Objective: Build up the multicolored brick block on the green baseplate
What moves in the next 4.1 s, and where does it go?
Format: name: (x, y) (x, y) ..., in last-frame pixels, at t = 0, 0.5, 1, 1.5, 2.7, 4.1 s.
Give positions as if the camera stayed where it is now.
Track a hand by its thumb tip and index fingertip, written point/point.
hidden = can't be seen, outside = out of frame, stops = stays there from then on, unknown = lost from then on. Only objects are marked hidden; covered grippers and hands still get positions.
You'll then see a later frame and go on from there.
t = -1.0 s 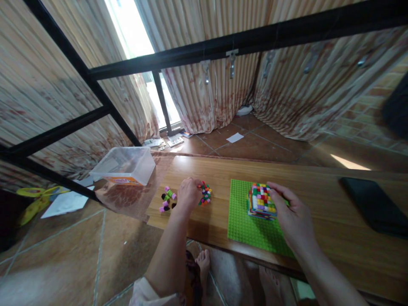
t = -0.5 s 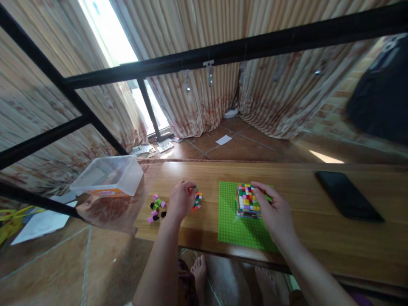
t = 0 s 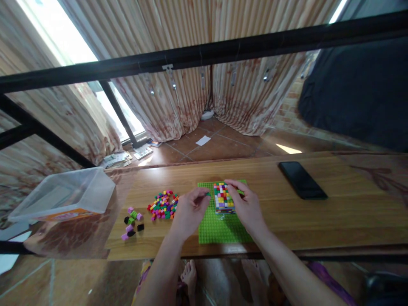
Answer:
small green brick: (208, 195) (214, 196) (218, 194) (216, 194) hidden hidden
left hand: (209, 198)/(212, 194) (215, 200)/(215, 198) (222, 197)/(216, 197) (221, 199)/(219, 200) (215, 197)/(217, 198) (202, 190)/(205, 195)
right hand: (229, 186)/(224, 183) (230, 186)/(224, 182) (230, 186)/(224, 182) (221, 191)/(224, 181) (220, 193)/(221, 182) (226, 188)/(225, 183)

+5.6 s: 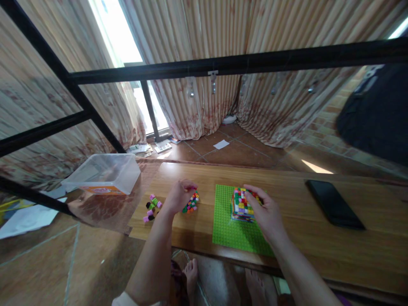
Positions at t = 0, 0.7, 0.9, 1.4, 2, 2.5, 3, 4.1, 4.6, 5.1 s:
small yellow brick: hidden (237, 190) (240, 192) (261, 187) (260, 190) (246, 196) (247, 196) (249, 201) (249, 202) hidden
small red brick: hidden (235, 186) (239, 189) (231, 186) (222, 194) hidden hidden hidden hidden (223, 192)
left hand: (194, 191)/(200, 190) (234, 191)/(232, 185) (239, 193)/(236, 187) (231, 189)/(230, 185) (229, 183)/(231, 187) (249, 195)/(246, 198) (250, 195)/(248, 204) (239, 191)/(239, 199) (239, 191)/(238, 198) (214, 176)/(229, 181)
right hand: (245, 192)/(243, 188) (239, 198)/(239, 189) (240, 197)/(239, 191) (261, 191)/(261, 190) (259, 194)/(258, 192) (246, 199)/(243, 196) (250, 197)/(247, 197) (251, 202)/(250, 204) (247, 201)/(249, 200) (261, 192)/(259, 192)

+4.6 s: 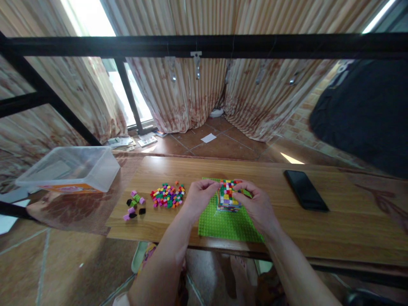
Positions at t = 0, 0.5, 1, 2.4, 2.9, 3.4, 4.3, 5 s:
small red brick: hidden (208, 185) (216, 186) (226, 188) (231, 194) hidden hidden hidden
left hand: (224, 183)/(223, 190) (199, 169)/(214, 174) (203, 169)/(222, 172) (231, 192)/(229, 190) (220, 183)/(219, 186) (220, 182)/(219, 186) (215, 179)/(218, 185) (197, 169)/(219, 169)
right hand: (232, 192)/(233, 191) (245, 183)/(243, 183) (218, 188)/(213, 183) (230, 191)/(224, 187) (234, 193)/(231, 193) (231, 193)/(232, 192) (230, 194)/(231, 194) (219, 190)/(216, 185)

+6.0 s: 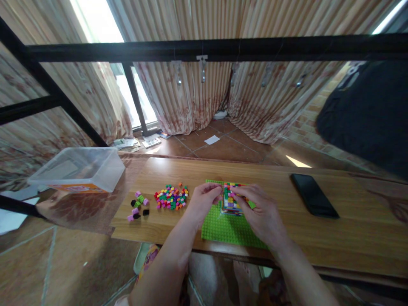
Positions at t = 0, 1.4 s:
left hand: (224, 190)/(225, 190) (229, 200)/(229, 191)

